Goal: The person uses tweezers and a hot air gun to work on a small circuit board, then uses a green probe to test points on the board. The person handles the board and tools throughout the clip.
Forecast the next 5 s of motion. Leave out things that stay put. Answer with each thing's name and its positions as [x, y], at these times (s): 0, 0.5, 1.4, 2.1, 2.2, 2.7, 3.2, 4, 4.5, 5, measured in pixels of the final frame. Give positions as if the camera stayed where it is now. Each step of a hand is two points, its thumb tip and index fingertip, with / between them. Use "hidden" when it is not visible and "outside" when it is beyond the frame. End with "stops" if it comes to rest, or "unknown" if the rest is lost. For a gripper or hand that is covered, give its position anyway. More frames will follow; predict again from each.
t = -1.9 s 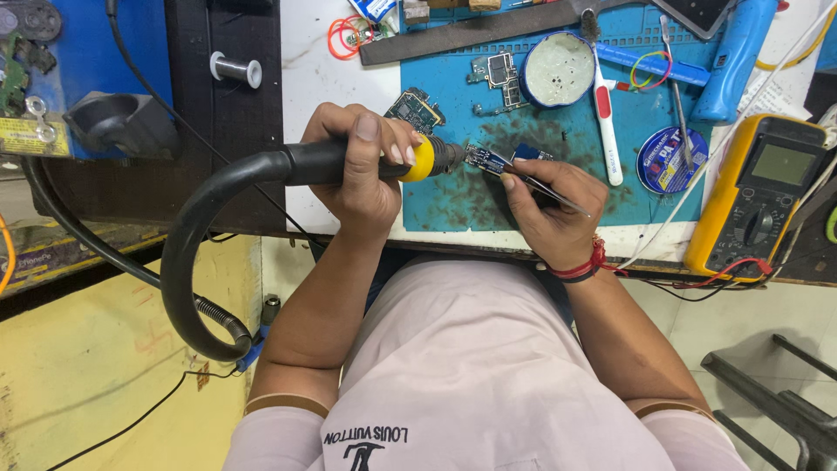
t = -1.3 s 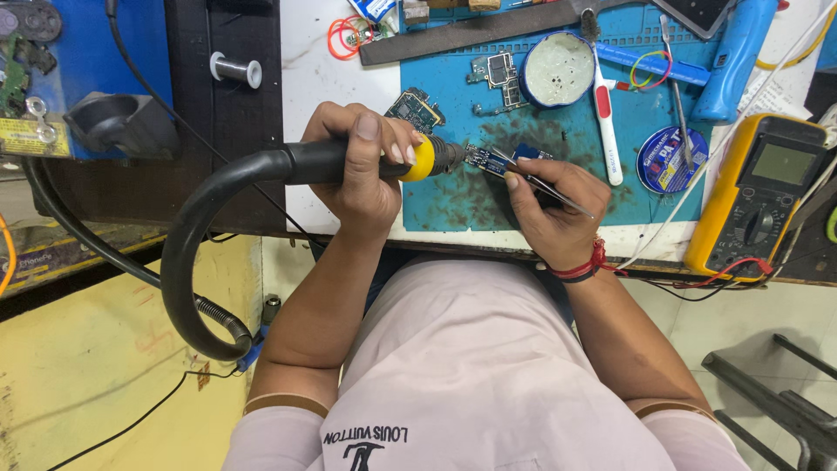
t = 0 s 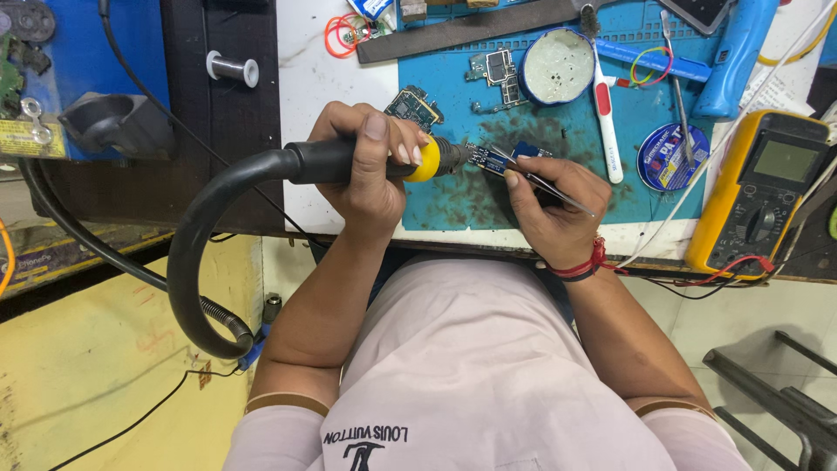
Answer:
metal tweezers: [543, 183] [542, 184] [543, 182] [548, 183] [556, 183] [616, 187] [618, 185] [623, 176] [621, 177] [551, 185]
left hand: [372, 119]/[376, 136] [370, 117]/[372, 133] [383, 122]/[384, 140] [375, 118]/[376, 136] [375, 120]/[373, 138] [388, 128]/[389, 146] [382, 129]/[383, 146] stops
right hand: [511, 172]/[523, 161] [512, 173]/[523, 162] [512, 172]/[523, 161] [518, 170]/[529, 159] [525, 169]/[538, 156] [597, 181]/[612, 166] [596, 179]/[607, 166] [604, 171]/[616, 159] [601, 172]/[613, 161] [529, 180]/[537, 170]

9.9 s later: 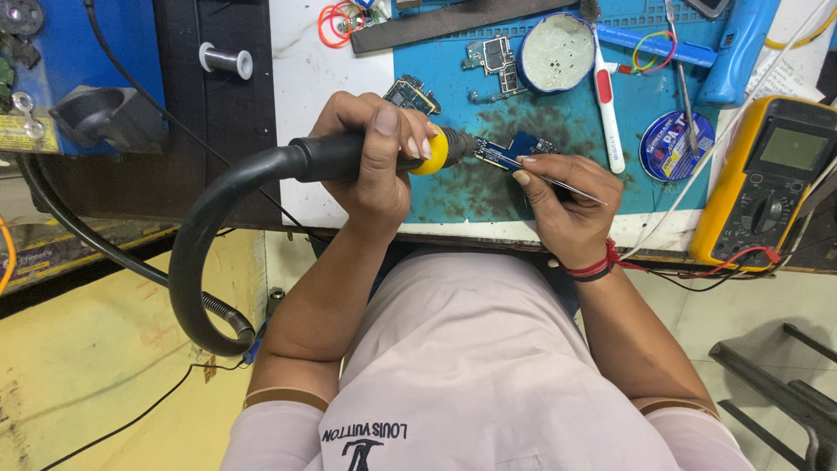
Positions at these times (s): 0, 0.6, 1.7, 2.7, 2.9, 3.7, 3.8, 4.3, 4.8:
black and yellow hot air gun: [386, 153] [393, 163] [390, 166] [378, 165] [376, 165] [372, 166] stops
left hand: [385, 115]/[386, 134] [396, 125]/[397, 143] [393, 128]/[392, 150] [377, 128]/[378, 147] [374, 129]/[375, 147] stops

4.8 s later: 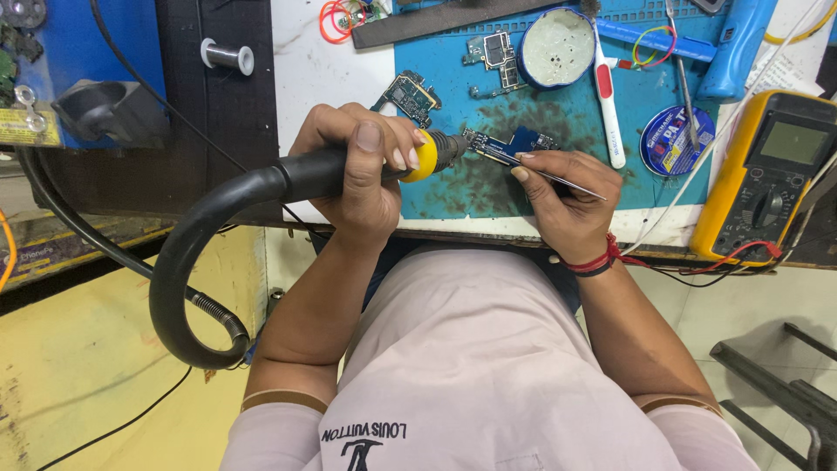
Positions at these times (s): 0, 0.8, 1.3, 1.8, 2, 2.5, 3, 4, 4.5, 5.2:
black and yellow hot air gun: [368, 162] [365, 160] [368, 155] [370, 158] [370, 157] [373, 154] [394, 152] [9, 147] [108, 113] [97, 129]
metal tweezers: [540, 173] [546, 172] [546, 172] [546, 172] [547, 172] [549, 172] [561, 169] [571, 165] [578, 160] [523, 196]
small blue circuit board: [515, 148] [515, 148] [515, 148] [515, 148] [515, 148] [515, 148] [517, 153] [513, 149] [516, 150] [474, 184]
right hand: [516, 169]/[524, 159] [520, 168]/[528, 157] [519, 169]/[530, 156] [520, 169]/[531, 156] [521, 169]/[531, 156] [523, 167]/[533, 154] [538, 163]/[548, 150] [543, 159]/[556, 143] [555, 155]/[563, 136] [497, 214]/[503, 188]

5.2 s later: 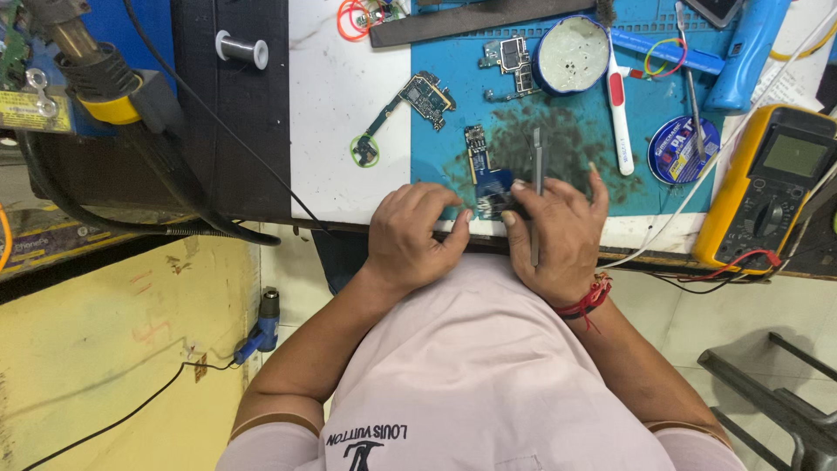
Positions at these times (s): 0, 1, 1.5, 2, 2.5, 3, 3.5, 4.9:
metal tweezers: [536, 194] [588, 178] [588, 177] [616, 142] [589, 117] [593, 112] [571, 201] [559, 201]
small blue circuit board: [488, 181] [474, 161] stops
left hand: [464, 215]/[452, 205] [448, 192]/[469, 155] [467, 183]/[466, 156] [467, 183]/[463, 159] stops
right hand: [509, 212]/[517, 186] [583, 181]/[592, 157] [573, 176]/[590, 156] [604, 137]/[615, 117] [571, 114]/[586, 100] [572, 115]/[591, 96] [559, 198]/[573, 188] [545, 199]/[559, 190]

